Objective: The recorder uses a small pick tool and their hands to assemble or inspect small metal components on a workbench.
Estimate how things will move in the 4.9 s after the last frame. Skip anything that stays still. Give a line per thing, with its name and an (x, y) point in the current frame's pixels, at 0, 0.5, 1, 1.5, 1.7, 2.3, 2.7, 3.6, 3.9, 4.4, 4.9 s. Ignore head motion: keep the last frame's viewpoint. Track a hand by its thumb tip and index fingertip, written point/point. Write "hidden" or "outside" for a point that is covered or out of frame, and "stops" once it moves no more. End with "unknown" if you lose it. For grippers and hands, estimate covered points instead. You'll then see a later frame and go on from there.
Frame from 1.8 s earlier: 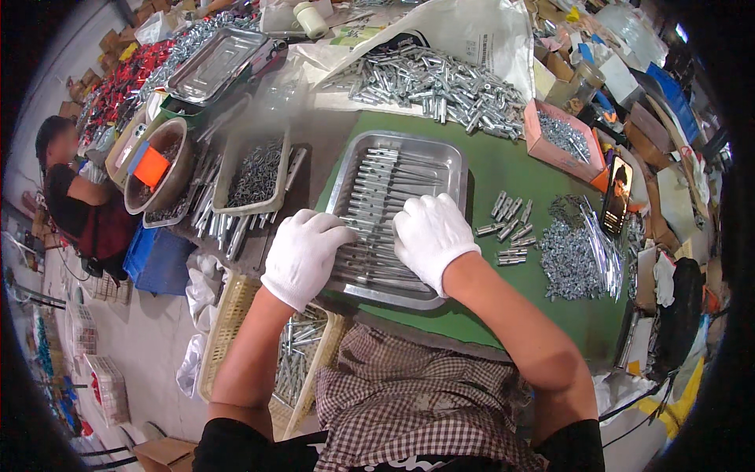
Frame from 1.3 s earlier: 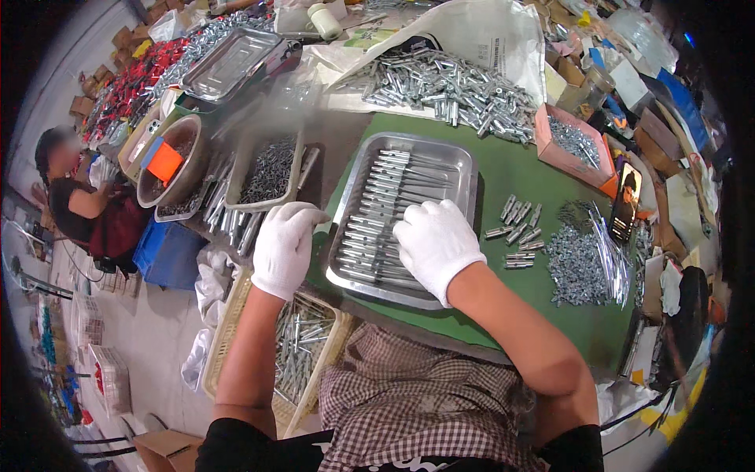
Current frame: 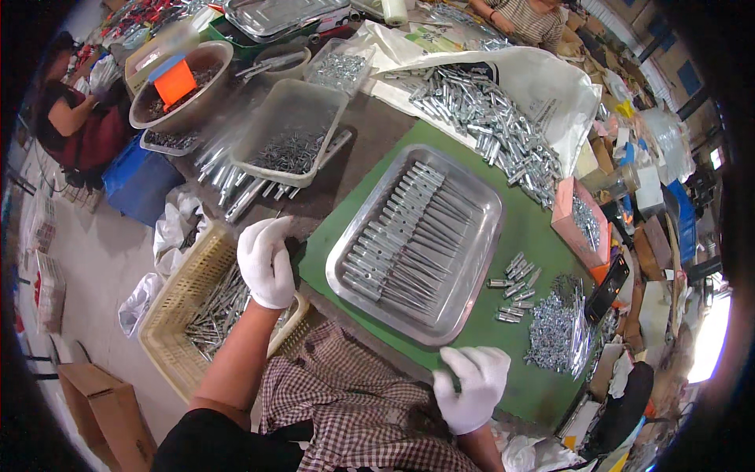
right hand: (433, 373)/(445, 356) (371, 322)/(405, 272) (433, 345)/(444, 324) (441, 363)/(450, 362) (445, 364)/(449, 363) (441, 364)/(447, 364) (439, 365)/(447, 362) (439, 363)/(448, 362) (440, 363)/(449, 361) (438, 363)/(449, 362) (448, 363)/(453, 362)

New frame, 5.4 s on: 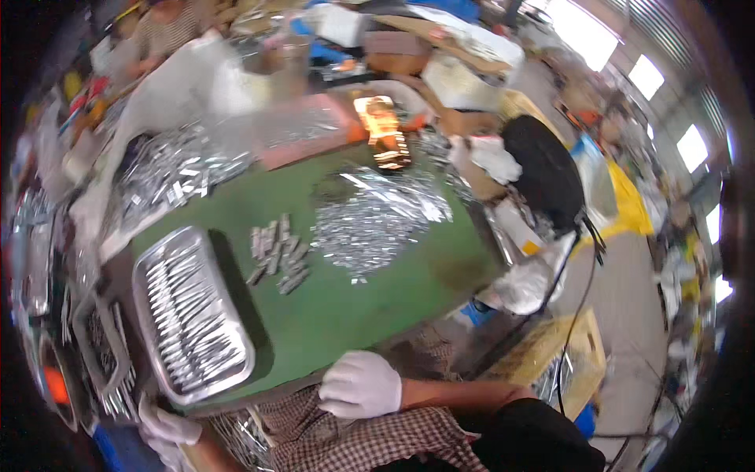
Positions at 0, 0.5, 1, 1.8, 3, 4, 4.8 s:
large steel pin with cylindrical sleeve: hidden hidden hidden hidden (351, 374) (243, 414) (285, 407)
large steel pin with cylindrical sleeve: hidden hidden hidden hidden (355, 365) (252, 395) (289, 378)
left hand: (155, 403)/(147, 388) (159, 416)/(143, 407) (306, 405)/(301, 401) (418, 380)/(423, 376) (377, 385)/(378, 362) (265, 412)/(266, 387) (312, 408)/(298, 380)
right hand: (328, 404)/(331, 393) (555, 362)/(562, 358) (535, 315)/(541, 310) (504, 352)/(509, 344) (346, 387)/(319, 350) (192, 327)/(188, 310) (284, 390)/(231, 359)

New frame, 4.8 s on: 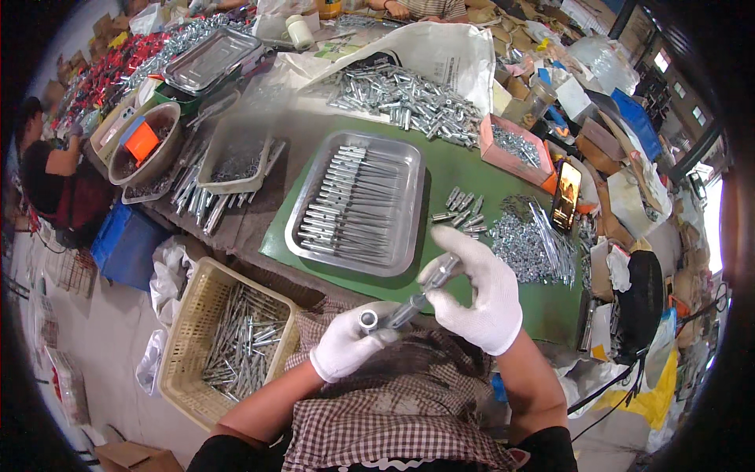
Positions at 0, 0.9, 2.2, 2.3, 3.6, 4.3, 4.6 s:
large steel pin with cylindrical sleeve: (370, 322) (387, 314) (379, 295) (381, 295) (295, 246) (274, 213) (272, 210)
large steel pin with cylindrical sleeve: (422, 294) (426, 306) (483, 267) (485, 268) (492, 262) (486, 284) (481, 289)
left hand: (395, 338)/(401, 309) (410, 331)/(421, 301) (410, 307)/(405, 285) (411, 308)/(407, 287) (286, 246)/(300, 236) (266, 226)/(269, 201) (263, 228)/(265, 204)
right hand: (432, 293)/(429, 236) (427, 322)/(425, 293) (511, 249)/(496, 242) (512, 253)/(494, 241) (531, 238)/(513, 232) (526, 259)/(511, 255) (519, 263)/(507, 260)

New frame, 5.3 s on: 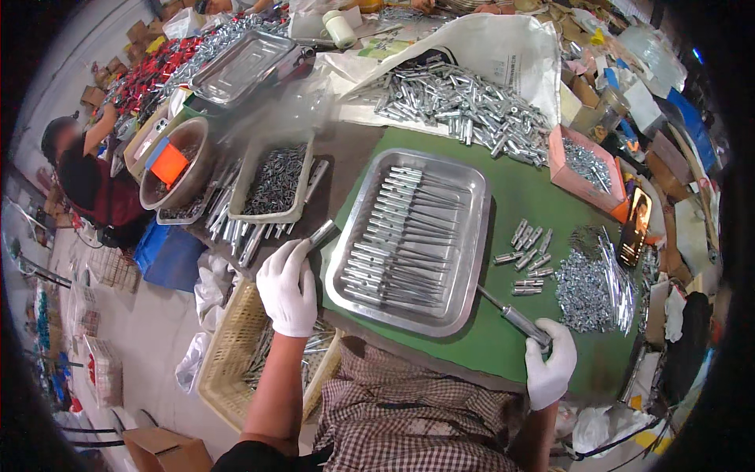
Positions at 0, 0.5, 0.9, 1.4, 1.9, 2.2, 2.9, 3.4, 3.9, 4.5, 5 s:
left hand: (304, 265)/(306, 243) (301, 269)/(304, 246) (299, 268)/(304, 246) (301, 267)/(304, 245) (300, 268)/(304, 246) (299, 268)/(301, 245) (290, 259)/(292, 237) (289, 258)/(288, 234) (286, 261)/(292, 232) (302, 252)/(304, 230) (300, 256)/(302, 233)

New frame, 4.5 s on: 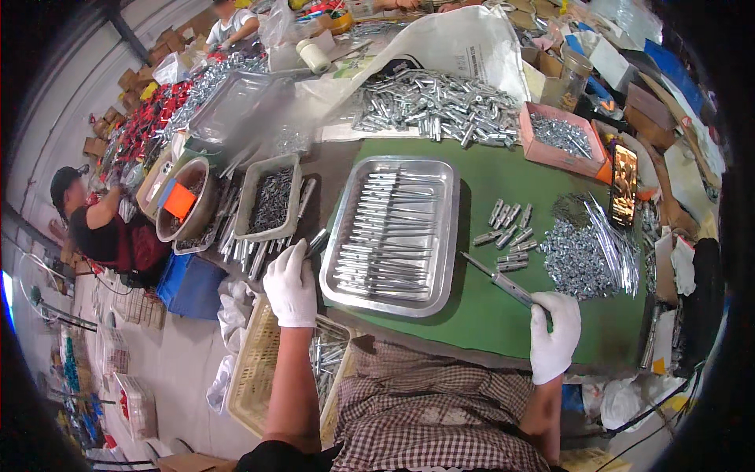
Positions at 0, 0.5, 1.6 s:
large steel pin with cylindrical sleeve: (313, 248) (310, 250) (282, 290)
large steel pin with cylindrical sleeve: (504, 282) (507, 283) (504, 301)
left hand: (303, 262)/(302, 242) (301, 265)/(300, 245) (470, 330)/(499, 330)
right hand: (537, 311)/(539, 300) (539, 316)/(541, 306) (415, 439)/(437, 357)

